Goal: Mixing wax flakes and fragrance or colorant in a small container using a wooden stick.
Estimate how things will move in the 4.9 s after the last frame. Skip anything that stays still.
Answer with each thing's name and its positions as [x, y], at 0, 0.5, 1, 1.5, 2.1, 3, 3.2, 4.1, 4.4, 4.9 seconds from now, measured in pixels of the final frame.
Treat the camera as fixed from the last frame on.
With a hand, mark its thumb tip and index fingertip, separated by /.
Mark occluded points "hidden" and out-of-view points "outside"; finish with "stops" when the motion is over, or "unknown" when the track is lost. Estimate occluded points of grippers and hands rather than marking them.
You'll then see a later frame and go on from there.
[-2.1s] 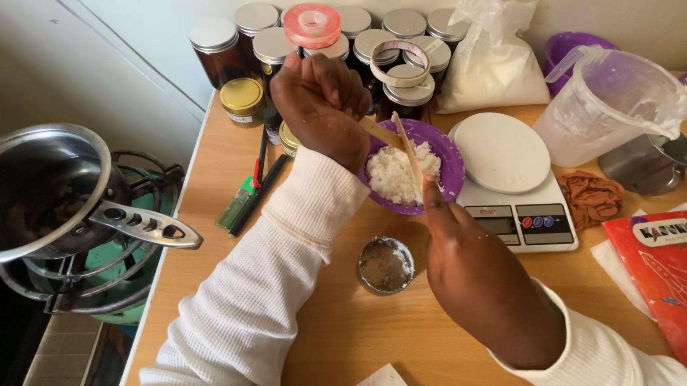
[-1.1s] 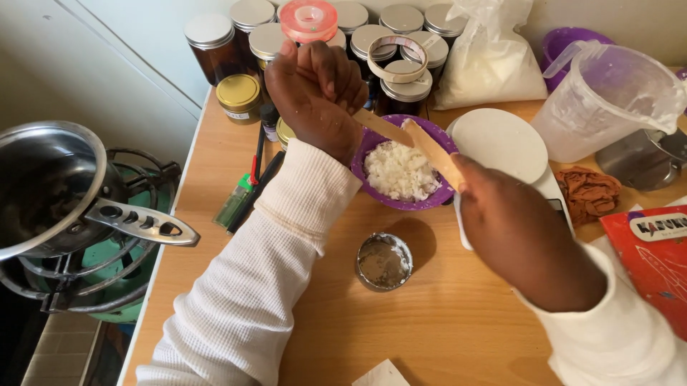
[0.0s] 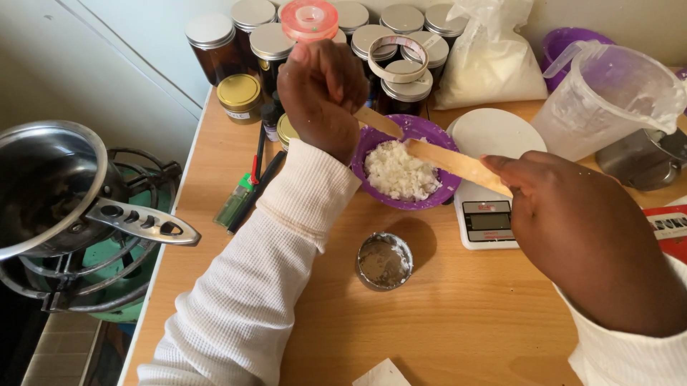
flat wooden stick: [464, 167] [450, 166] [456, 165] [444, 163] [428, 161] stops
flat wooden stick: [360, 113] [390, 127] [378, 125] [446, 112] [447, 198] [454, 227] [472, 226] [489, 209] [508, 203] [511, 191]
small open metal tin: [383, 262] [383, 262] [383, 262] [383, 262] [383, 262] [398, 269] [394, 262] [394, 255] [408, 254] [418, 242]
left hand: [305, 50]/[337, 94] [374, 84]/[376, 120] [351, 54]/[365, 107] [503, 86]/[518, 71] [408, 260]/[398, 173] [407, 308]/[389, 244] [414, 303]/[399, 231] [412, 296]/[398, 233] [429, 288]/[404, 234] [445, 273]/[430, 234]
right hand: [531, 196]/[482, 163] [525, 189]/[471, 163] [500, 170]/[462, 157] [452, 177]/[456, 129] [448, 196]/[452, 179] [495, 202]/[465, 209] [576, 196]/[517, 208] [544, 161]/[522, 169] [571, 147]/[542, 148] [576, 140]/[554, 146]

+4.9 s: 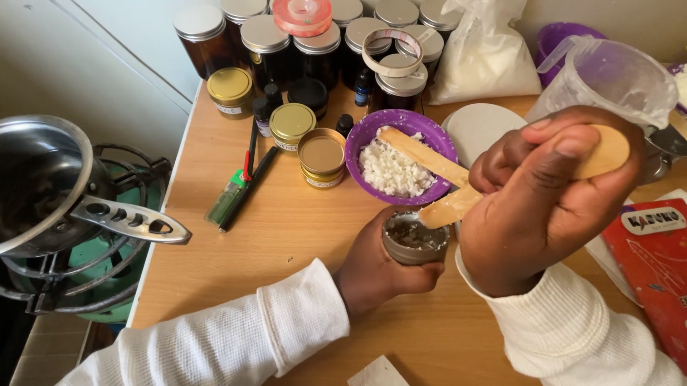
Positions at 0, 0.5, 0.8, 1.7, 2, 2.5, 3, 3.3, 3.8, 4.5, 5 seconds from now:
flat wooden stick: [510, 188] [488, 184] [496, 192] [472, 190] [493, 195] [486, 203] [472, 206] [529, 199] [521, 220] [520, 195] [493, 215]
small open metal tin: [414, 239] [416, 261] [412, 256] [417, 274] [414, 252] [421, 270] [430, 296] [425, 259] [419, 270] [421, 257] [418, 263]
left hand: [441, 270]/[426, 231] [425, 298]/[436, 240] [425, 295]/[427, 231] [429, 311]/[430, 248] [435, 289]/[428, 221] [434, 313]/[433, 246] [425, 341]/[435, 251] [425, 303]/[435, 232] [435, 314]/[441, 257] [426, 300]/[431, 231] [423, 309]/[425, 233]
right hand: [579, 135]/[554, 142] [561, 125]/[533, 139] [578, 118]/[540, 140] [532, 135]/[506, 143] [549, 124]/[535, 130] [544, 143]/[530, 143] [522, 138]/[498, 150] [599, 134]/[577, 141] [595, 184]/[588, 175] [596, 125]/[573, 131] [543, 176]/[526, 169]

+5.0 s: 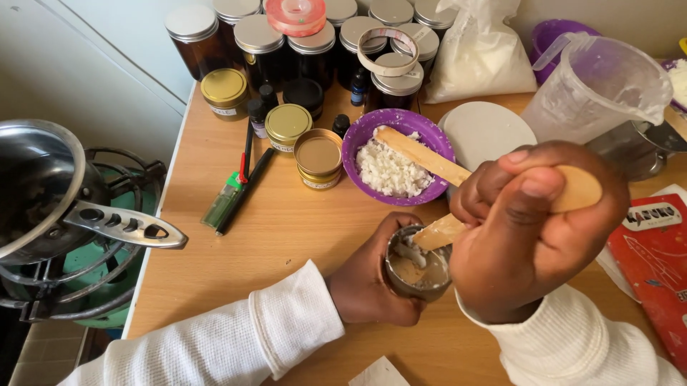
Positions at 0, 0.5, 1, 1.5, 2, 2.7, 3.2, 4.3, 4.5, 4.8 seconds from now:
flat wooden stick: [494, 214] [522, 210] [507, 196] [519, 195] [484, 204] [517, 219] [533, 204] [511, 180] [509, 182] [515, 185]
small open metal tin: [419, 263] [418, 250] [425, 275] [419, 251] [429, 298] [424, 269] [427, 267] [412, 244] stops
left hand: [424, 309]/[425, 232] [431, 290]/[420, 229] [425, 318]/[434, 242] [426, 289]/[426, 228] [423, 340]/[453, 277] [426, 318]/[439, 250] [426, 310]/[423, 241] [435, 287]/[410, 219] [435, 281]/[413, 217] [430, 285]/[419, 218]
right hand: [544, 176]/[526, 168] [588, 161]/[582, 157] [600, 127]/[566, 133] [597, 136]/[579, 138] [572, 125]/[553, 142] [581, 171]/[579, 174] [622, 140]/[593, 153] [623, 104]/[571, 123] [611, 102]/[564, 119] [616, 125]/[563, 142]

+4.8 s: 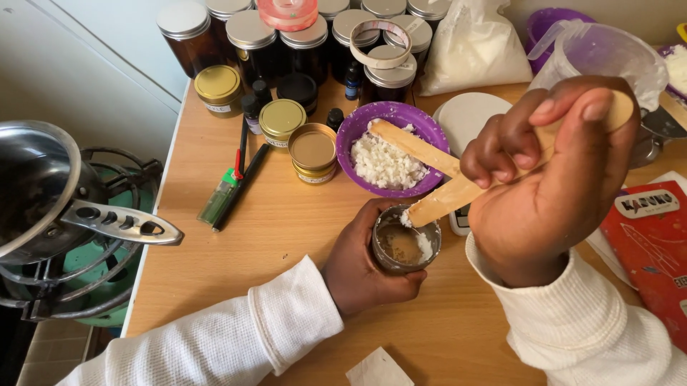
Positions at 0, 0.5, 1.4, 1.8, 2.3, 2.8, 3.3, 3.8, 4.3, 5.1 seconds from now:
flat wooden stick: [499, 169] [480, 197] [518, 185] [488, 206] [532, 202] [513, 199] [513, 187] [512, 208] [504, 193] [483, 212]
small open metal tin: [406, 239] [410, 252] [418, 259] [421, 281] [410, 250] [413, 256] [399, 235] [403, 244] [417, 281] [400, 242]
left hand: [423, 275]/[411, 209] [425, 290]/[418, 226] [410, 298]/[427, 226] [403, 317]/[438, 250] [435, 296]/[417, 223] [436, 302]/[422, 228] [436, 266]/[399, 215] [438, 272]/[407, 223] [430, 335]/[443, 265] [422, 294]/[409, 210]
right hand: [594, 104]/[546, 125] [532, 148]/[509, 159] [596, 113]/[553, 137] [618, 125]/[541, 160] [621, 154]/[577, 166] [632, 155]/[567, 162] [615, 140]/[571, 151] [618, 190]/[574, 193] [672, 117]/[594, 134] [600, 225]/[521, 229]

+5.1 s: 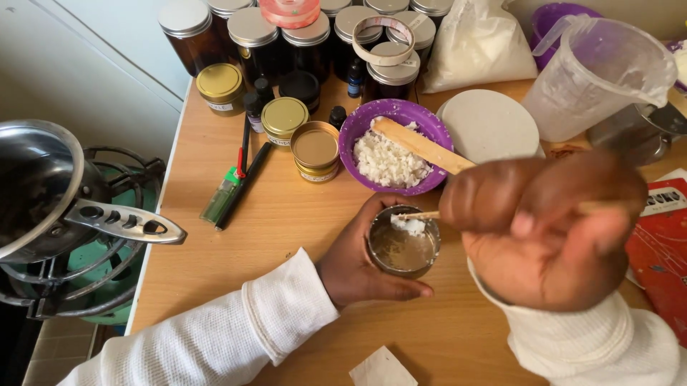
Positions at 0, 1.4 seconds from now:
flat wooden stick: [488, 212] [449, 230]
left hand: [425, 293]/[412, 209] [405, 284]/[416, 213]
right hand: [610, 227]/[527, 229] [510, 222]/[457, 244]

